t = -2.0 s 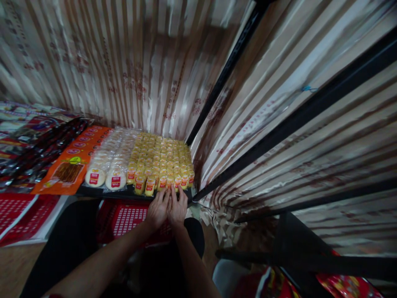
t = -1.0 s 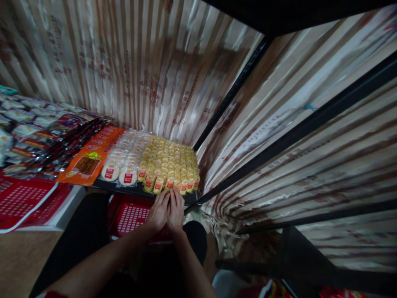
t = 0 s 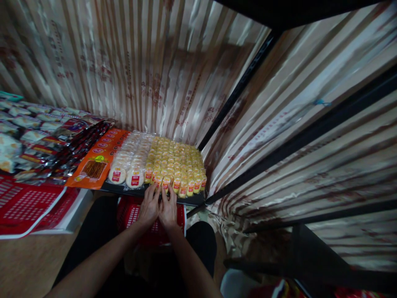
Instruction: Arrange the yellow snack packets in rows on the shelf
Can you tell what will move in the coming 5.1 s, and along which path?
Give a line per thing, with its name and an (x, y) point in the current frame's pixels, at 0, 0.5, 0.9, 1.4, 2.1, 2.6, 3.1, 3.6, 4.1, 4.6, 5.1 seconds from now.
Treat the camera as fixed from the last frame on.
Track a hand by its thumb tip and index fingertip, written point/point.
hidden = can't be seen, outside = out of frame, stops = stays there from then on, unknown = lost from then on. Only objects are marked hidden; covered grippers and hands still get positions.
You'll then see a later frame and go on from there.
left hand: (156, 201)/(162, 187) (157, 199)/(161, 185) (156, 198)/(162, 185) (157, 198)/(163, 187) (156, 199)/(164, 187) (154, 199)/(163, 187) (153, 202)/(161, 188) (149, 203)/(159, 189) (147, 205)/(158, 190) (149, 201)/(161, 190) (146, 203)/(159, 193)

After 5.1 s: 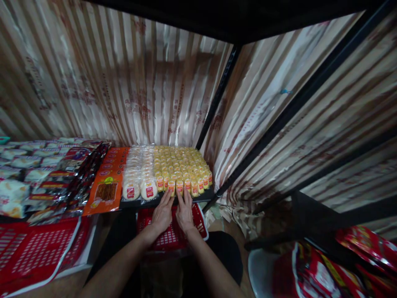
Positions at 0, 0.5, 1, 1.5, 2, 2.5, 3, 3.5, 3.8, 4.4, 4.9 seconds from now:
left hand: (165, 210)/(174, 198) (163, 210)/(169, 195) (167, 206)/(170, 193) (166, 203)/(166, 192) (161, 203)/(161, 191) (162, 203)/(160, 192) (159, 203)/(160, 191) (161, 202)/(162, 191) (160, 204)/(162, 191) (160, 206)/(164, 192) (160, 205)/(163, 195)
right hand: (182, 205)/(177, 190) (175, 207)/(171, 192) (172, 206)/(170, 191) (170, 203)/(168, 189) (166, 202)/(161, 189) (166, 202)/(161, 190) (168, 199)/(164, 185) (168, 199)/(164, 185) (172, 201)/(166, 187) (181, 206)/(174, 193) (180, 206)/(175, 191)

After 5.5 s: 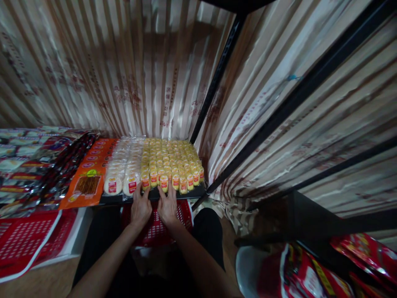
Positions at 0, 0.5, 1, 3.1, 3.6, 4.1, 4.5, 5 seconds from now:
yellow snack packet with red label: (164, 183) (161, 182) (172, 181) (203, 171) (202, 174) (203, 179) stops
left hand: (145, 199)/(150, 188) (148, 197)/(151, 187) (170, 183)/(167, 176) unknown
right hand: (163, 200)/(158, 186) (162, 199)/(156, 185) (172, 198)/(166, 187) (193, 190)/(204, 180) unknown

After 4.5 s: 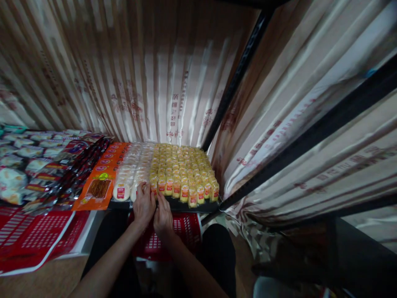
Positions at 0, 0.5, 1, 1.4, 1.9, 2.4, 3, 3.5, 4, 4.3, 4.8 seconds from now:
yellow snack packet with red label: (153, 187) (155, 192) (196, 197) (210, 196) stops
left hand: (152, 192)/(151, 184) (156, 196)/(153, 189) (196, 201)/(197, 192) (209, 200)/(211, 191) (211, 196)/(213, 191) (206, 195)/(207, 189) (206, 196)/(207, 194) (203, 203)/(207, 194) (189, 219)/(194, 208) (188, 217)/(191, 203) (181, 211)/(186, 199)
right hand: (159, 209)/(157, 194) (159, 214)/(160, 196) (196, 223)/(199, 206) (207, 220)/(214, 205) (204, 216)/(211, 202) (204, 216)/(210, 200) (205, 214)/(208, 199) (204, 212)/(208, 199) (200, 219)/(198, 204) (195, 216)/(193, 200) (193, 216)/(194, 200)

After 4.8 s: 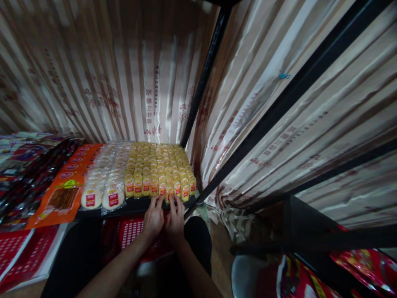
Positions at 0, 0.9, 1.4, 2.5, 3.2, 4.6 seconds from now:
left hand: (158, 208)/(164, 196) (159, 191)/(161, 181) stops

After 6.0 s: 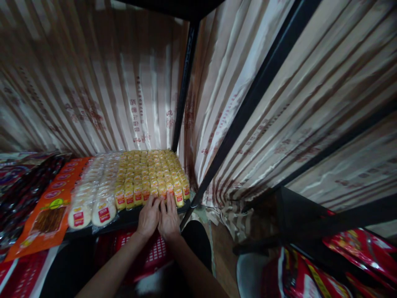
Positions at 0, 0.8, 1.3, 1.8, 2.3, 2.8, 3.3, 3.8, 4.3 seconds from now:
left hand: (156, 206)/(162, 200) (159, 213)/(167, 201) (160, 213)/(166, 201) (161, 215)/(167, 202) (161, 217)/(167, 204) (160, 215)/(167, 204) (164, 213)/(169, 203) (157, 221)/(164, 209) (134, 225)/(137, 207)
right hand: (161, 211)/(162, 197) (172, 213)/(176, 198) (172, 212)/(175, 197) (171, 211)/(175, 196) (173, 211)/(174, 198) (173, 201)/(183, 190) (171, 200)/(182, 189) (174, 199)/(183, 188) (152, 219)/(152, 204)

